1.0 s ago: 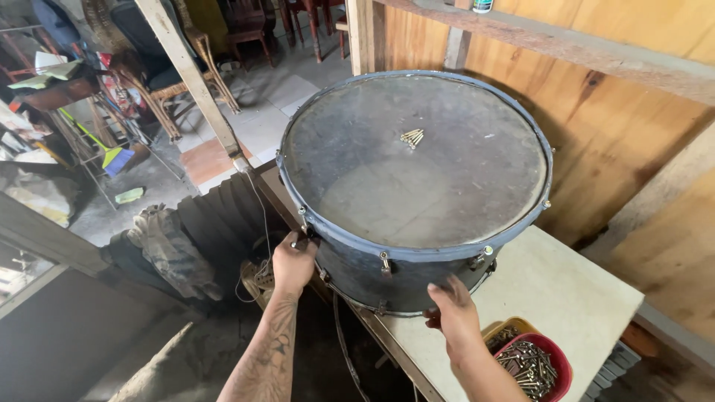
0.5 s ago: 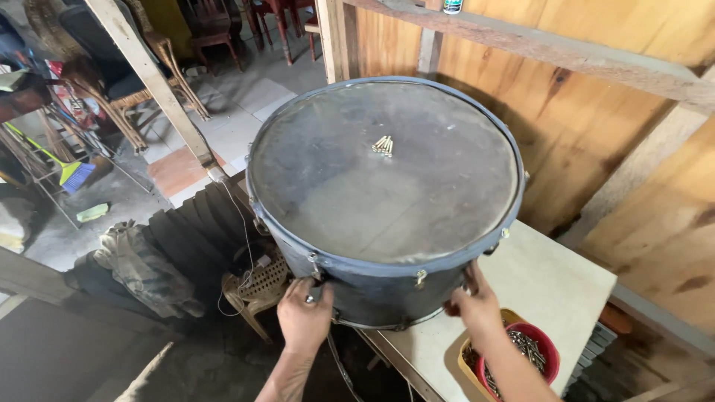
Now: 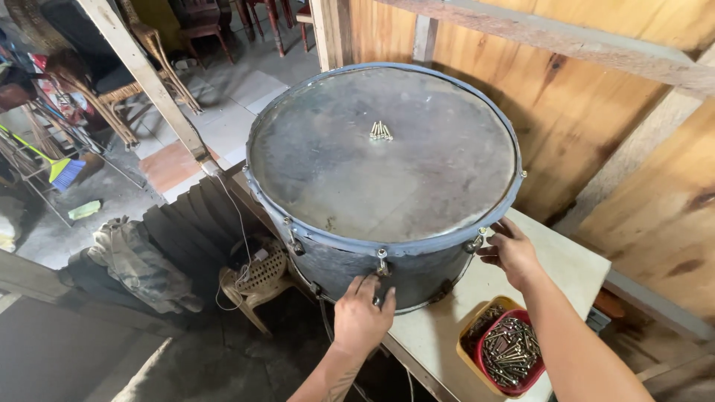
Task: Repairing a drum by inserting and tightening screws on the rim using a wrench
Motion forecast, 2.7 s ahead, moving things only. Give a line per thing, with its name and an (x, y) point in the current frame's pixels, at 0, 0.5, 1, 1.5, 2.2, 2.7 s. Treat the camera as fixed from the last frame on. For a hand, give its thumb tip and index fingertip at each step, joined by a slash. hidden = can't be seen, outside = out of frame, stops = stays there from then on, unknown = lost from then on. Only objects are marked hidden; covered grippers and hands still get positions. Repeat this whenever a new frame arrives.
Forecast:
large dark drum with blue rim: (382, 184) (383, 185) (383, 185) (380, 187) (372, 183) (364, 185)
small metal wrench: (377, 300) (389, 285) (376, 286) (322, 280) (233, 269) (237, 291)
left hand: (392, 289)/(378, 281) (396, 274)/(377, 283) (390, 288)/(368, 289) (283, 207)/(279, 222) (278, 196)/(273, 222) (281, 212)/(285, 236)
right hand: (493, 242)/(491, 215) (408, 291)/(407, 287) (405, 285)/(402, 275) (424, 230)/(395, 270) (327, 264)/(325, 233) (337, 267)/(329, 240)

